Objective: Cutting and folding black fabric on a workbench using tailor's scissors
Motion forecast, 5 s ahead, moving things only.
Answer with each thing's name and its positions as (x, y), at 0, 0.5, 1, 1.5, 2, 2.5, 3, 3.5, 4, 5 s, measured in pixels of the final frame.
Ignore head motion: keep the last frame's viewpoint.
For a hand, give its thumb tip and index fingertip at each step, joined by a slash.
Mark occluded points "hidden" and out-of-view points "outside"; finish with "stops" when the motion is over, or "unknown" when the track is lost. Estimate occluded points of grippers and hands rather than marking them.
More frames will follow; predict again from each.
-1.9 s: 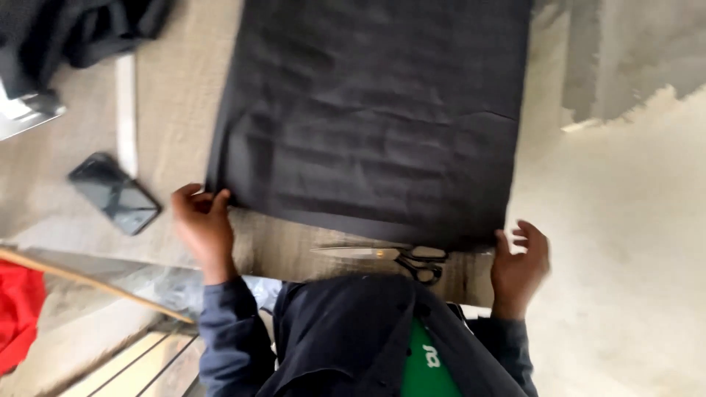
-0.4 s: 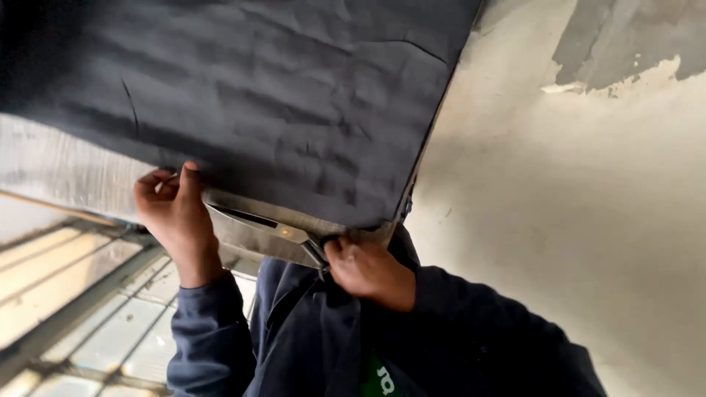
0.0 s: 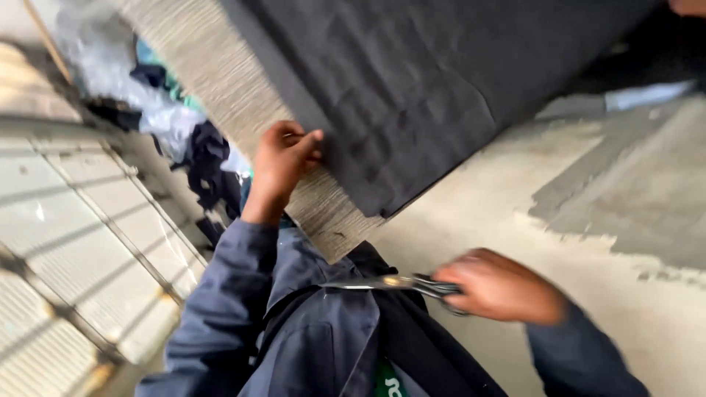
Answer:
tailor's scissors with black handles: (395, 282) (565, 200) (461, 203) (441, 203) (438, 197) (427, 267) (402, 229) (409, 234) (407, 235) (396, 219)
large folded black fabric: (425, 77) (434, 64) (409, 45) (405, 41) (413, 41) (416, 42) (419, 71) (402, 88) (398, 91) (391, 78)
left hand: (316, 131)/(301, 134) (360, 179)/(353, 189) (349, 154)/(335, 175) (340, 160)/(333, 179) (360, 165)/(350, 172) (365, 180)/(350, 197) (363, 178)/(346, 193) (363, 181)/(361, 186) (361, 182)/(360, 186) (363, 184)/(362, 194)
right hand: (447, 300)/(443, 290) (547, 311)/(549, 274) (475, 277)/(467, 255) (459, 269)/(452, 251) (428, 271)/(430, 255) (434, 303)/(445, 304) (420, 263)/(415, 271) (430, 265)/(422, 272) (415, 270)/(425, 277) (405, 254)/(410, 259)

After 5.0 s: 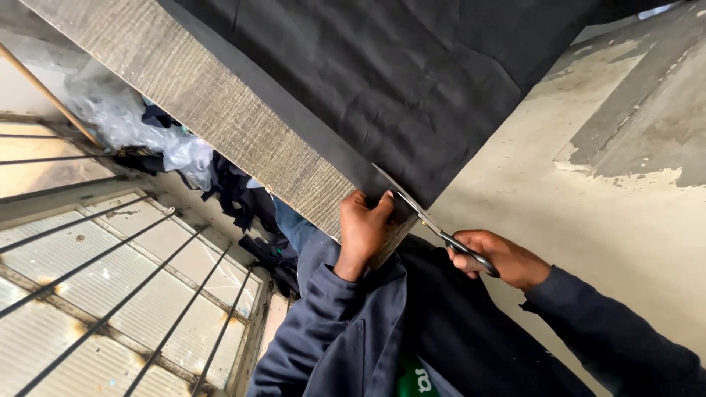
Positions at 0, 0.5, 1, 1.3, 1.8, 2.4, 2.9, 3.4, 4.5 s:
tailor's scissors with black handles: (430, 224) (422, 217) (413, 209) (413, 213) (400, 201) (386, 198) (385, 198) (377, 187) (355, 166)
large folded black fabric: (392, 77) (385, 56) outside outside outside outside outside outside outside
narrow black fabric strip: hidden hidden (379, 198) (377, 199) (375, 199) (364, 191) (364, 198) (361, 196) (351, 190)
left hand: (388, 193)/(389, 203) (385, 197)/(386, 204) (343, 157)/(343, 167) (340, 157)/(341, 165) (343, 158)/(332, 175) (311, 118)/(310, 136) (310, 125)/(311, 139) (310, 122)/(301, 143) (276, 90)/(281, 101)
right hand: (448, 260)/(455, 261) (436, 255)/(453, 256) (436, 237)/(439, 250) (424, 249)/(446, 251) (414, 226)/(440, 241) (410, 223)/(416, 238) (404, 226)/(420, 239) (389, 210)/(404, 221) (379, 175)/(385, 199)

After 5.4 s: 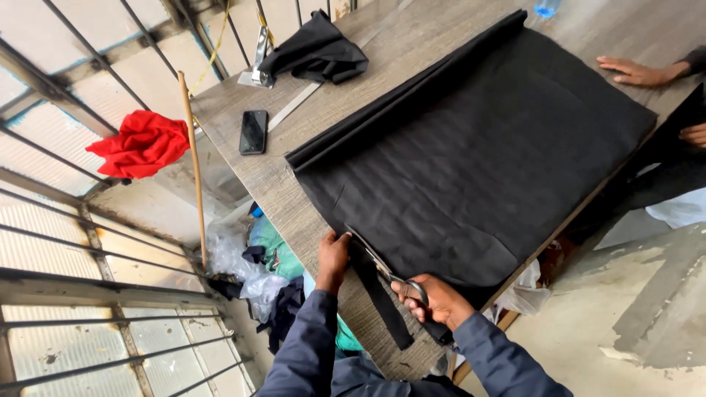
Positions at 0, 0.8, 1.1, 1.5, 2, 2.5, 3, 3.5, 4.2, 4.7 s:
tailor's scissors with black handles: (385, 269) (374, 257) (367, 247) (368, 245) (368, 242) (358, 236) (359, 249) (350, 234) (347, 228) (344, 228)
large folded black fabric: (472, 160) (469, 161) (473, 159) (474, 155) (455, 153) (430, 144) (406, 143) (397, 130) (402, 122) (406, 127)
narrow black fabric strip: (383, 303) (381, 301) (382, 301) (382, 301) (365, 283) stops
left hand: (350, 234)/(351, 236) (350, 233)/(352, 235) (349, 233)/(351, 234) (349, 233)/(351, 235) (341, 182)/(340, 166) (319, 172)/(322, 146) (301, 162)/(312, 153) (300, 156)/(312, 150) stops
right hand: (391, 282)/(401, 299) (382, 272)/(391, 287) (375, 256)/(383, 277) (373, 263)/(384, 277) (371, 258)/(381, 269) (370, 255)/(374, 270) (367, 265)/(371, 277) (358, 242)/(359, 259) (358, 240)/(354, 254) (356, 239)/(352, 253)

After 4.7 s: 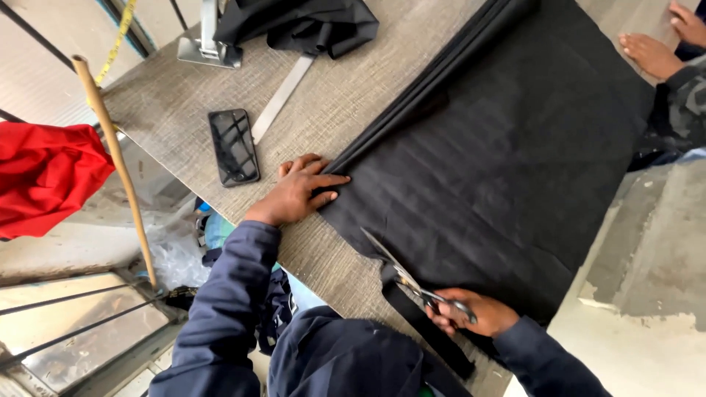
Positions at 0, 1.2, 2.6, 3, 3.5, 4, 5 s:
tailor's scissors with black handles: (410, 283) (419, 287) (397, 271) (389, 266) (381, 261) (371, 256) (355, 246)
large folded black fabric: (499, 160) (500, 173) (493, 166) (499, 168) (511, 163) (516, 170) (511, 170)
left hand: (336, 195)/(347, 182) (338, 194)/(349, 180) (336, 194)/(345, 178) (335, 195)/(346, 180) (336, 194)/(347, 182) (331, 189)/(347, 186) (324, 184)/(333, 184)
right hand: (437, 302)/(429, 314) (452, 310)/(441, 322) (421, 290)/(422, 302) (414, 289)/(416, 301) (410, 285)/(409, 293) (393, 272)/(397, 288) (372, 267)/(381, 277)

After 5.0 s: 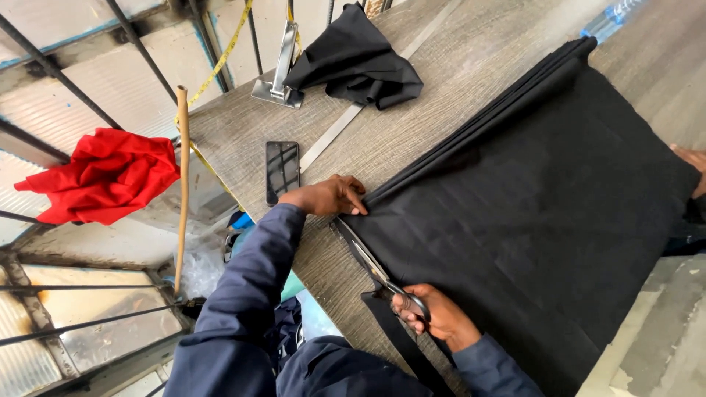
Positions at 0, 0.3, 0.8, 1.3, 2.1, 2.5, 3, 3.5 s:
tailor's scissors with black handles: (378, 273) (377, 273) (372, 266) (365, 255) (364, 247) (362, 252) (383, 324) (532, 396)
narrow black fabric strip: (405, 344) (405, 344) (405, 344) (405, 344) (405, 344) (405, 344) (405, 344) (448, 379)
left hand: (358, 212)/(365, 213) (357, 212)/(366, 214) (357, 214)/(365, 209) (366, 215)/(374, 194) (359, 214)/(367, 211) (358, 216)/(369, 214) (350, 216)/(360, 205) (394, 335)/(396, 299)
right hand: (391, 296)/(398, 308) (392, 296)/(401, 309) (382, 285)/(389, 298) (374, 274)/(382, 288) (373, 269)/(381, 284) (365, 275)/(377, 281) (390, 361)/(416, 359) outside

